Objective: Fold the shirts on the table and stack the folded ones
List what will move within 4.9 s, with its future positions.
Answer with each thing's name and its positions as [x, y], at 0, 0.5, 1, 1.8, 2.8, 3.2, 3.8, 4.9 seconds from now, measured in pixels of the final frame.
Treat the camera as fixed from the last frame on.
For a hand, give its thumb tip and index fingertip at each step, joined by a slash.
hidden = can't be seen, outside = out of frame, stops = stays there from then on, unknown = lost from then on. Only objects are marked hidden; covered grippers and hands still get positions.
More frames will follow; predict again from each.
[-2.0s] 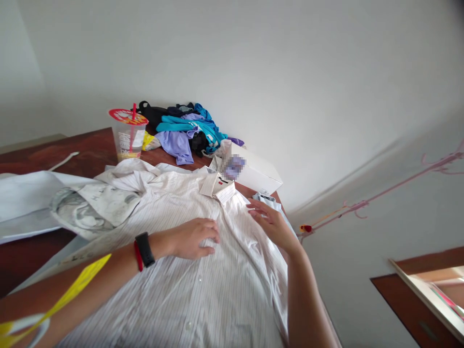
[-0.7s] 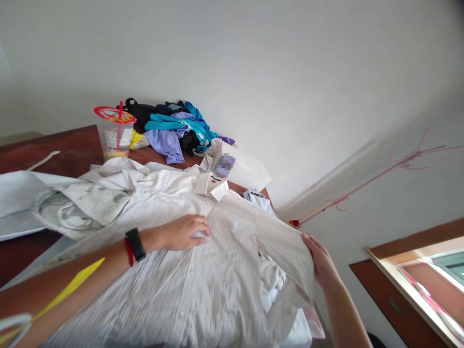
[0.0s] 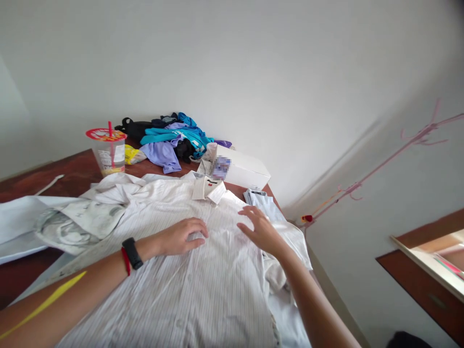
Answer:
white striped button-up shirt: [190, 269] [190, 269] [190, 269] [189, 258] [190, 267] stops
left hand: [204, 242]/[208, 240] [205, 239]/[209, 239] [207, 213]/[206, 216] [205, 194]/[205, 186] [221, 211]/[225, 194] [224, 209]/[225, 195] [217, 227]/[216, 213] [217, 230]/[215, 214]
right hand: [241, 225]/[239, 216] [219, 234]/[216, 222] [218, 234]/[215, 222] [219, 233]/[215, 222] [220, 233]/[216, 223] [220, 234]/[215, 223] [220, 233]/[216, 225] [261, 242]/[255, 234]

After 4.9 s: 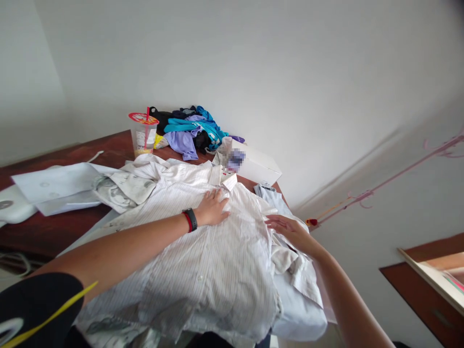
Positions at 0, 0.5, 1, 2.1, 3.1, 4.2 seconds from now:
white striped button-up shirt: [206, 246] [206, 246] [203, 249] [199, 249] [205, 248] [200, 239]
left hand: [229, 213]/[228, 200] [230, 213]/[228, 201] [229, 212]/[228, 202] [234, 214]/[236, 201] [235, 221]/[234, 224] [237, 222]/[237, 226]

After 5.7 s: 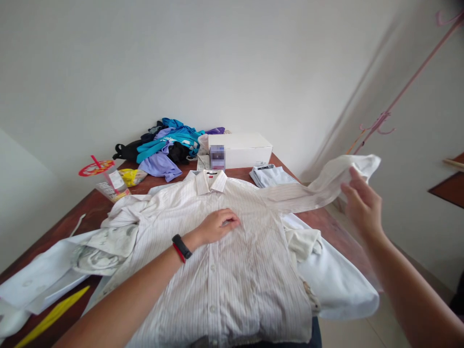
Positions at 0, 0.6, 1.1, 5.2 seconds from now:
left hand: [240, 223]/[241, 226] [224, 201]/[228, 201] [223, 235]/[231, 232] [178, 224]/[170, 222]
right hand: [340, 185]/[340, 172] [264, 263]/[249, 259] [280, 184]/[277, 187] unknown

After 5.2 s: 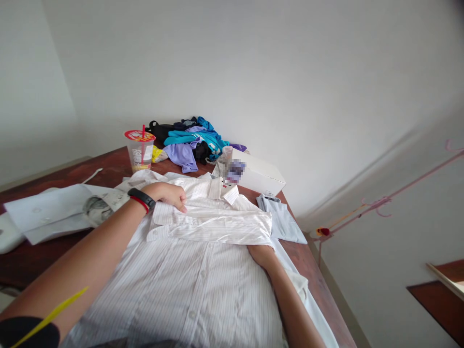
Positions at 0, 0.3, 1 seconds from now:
left hand: [185, 215]/[178, 210] [187, 207]/[183, 203] [229, 235]/[231, 217]

